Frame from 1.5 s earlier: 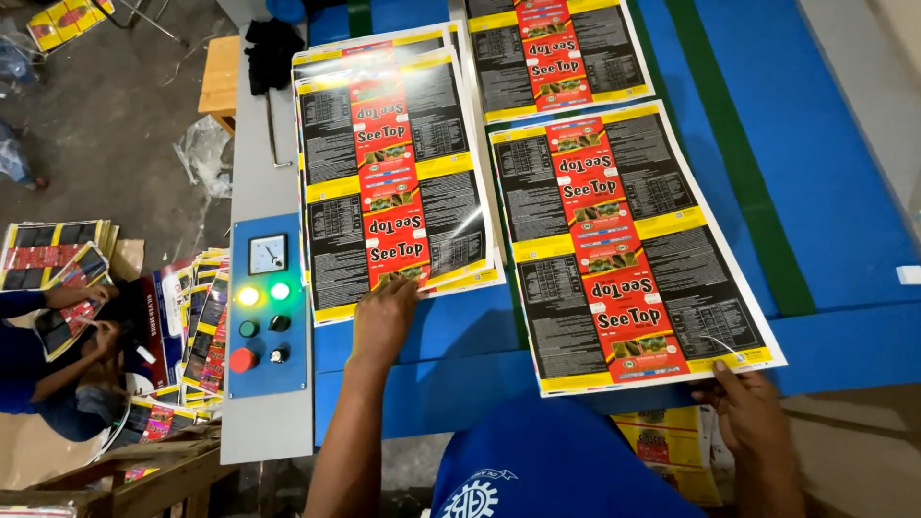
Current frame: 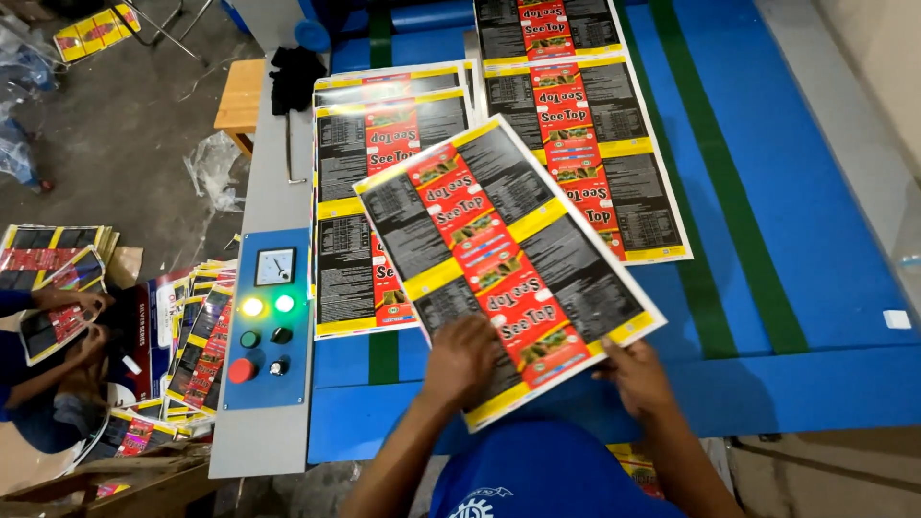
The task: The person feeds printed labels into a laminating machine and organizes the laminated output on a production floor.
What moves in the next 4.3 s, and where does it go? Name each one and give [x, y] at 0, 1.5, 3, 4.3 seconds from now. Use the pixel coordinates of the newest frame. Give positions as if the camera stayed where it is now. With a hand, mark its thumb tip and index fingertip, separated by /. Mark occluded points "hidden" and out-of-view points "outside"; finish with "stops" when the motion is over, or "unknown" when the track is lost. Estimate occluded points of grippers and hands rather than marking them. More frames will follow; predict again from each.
red, black and yellow SeeTop label sheet: [492, 259] [617, 265] [576, 160] [576, 160]
red, black and yellow SeeTop label sheet: [377, 204] [397, 210] [453, 248] [607, 254]
red, black and yellow SeeTop label sheet: hidden hidden [381, 138] [392, 171]
left hand: [494, 350]/[491, 333] [422, 302]/[418, 294] [536, 369]/[533, 338] [406, 262]/[406, 256]
right hand: [607, 341]/[602, 337] [715, 387]/[710, 378] [569, 336]/[563, 333] [732, 377]/[726, 370]

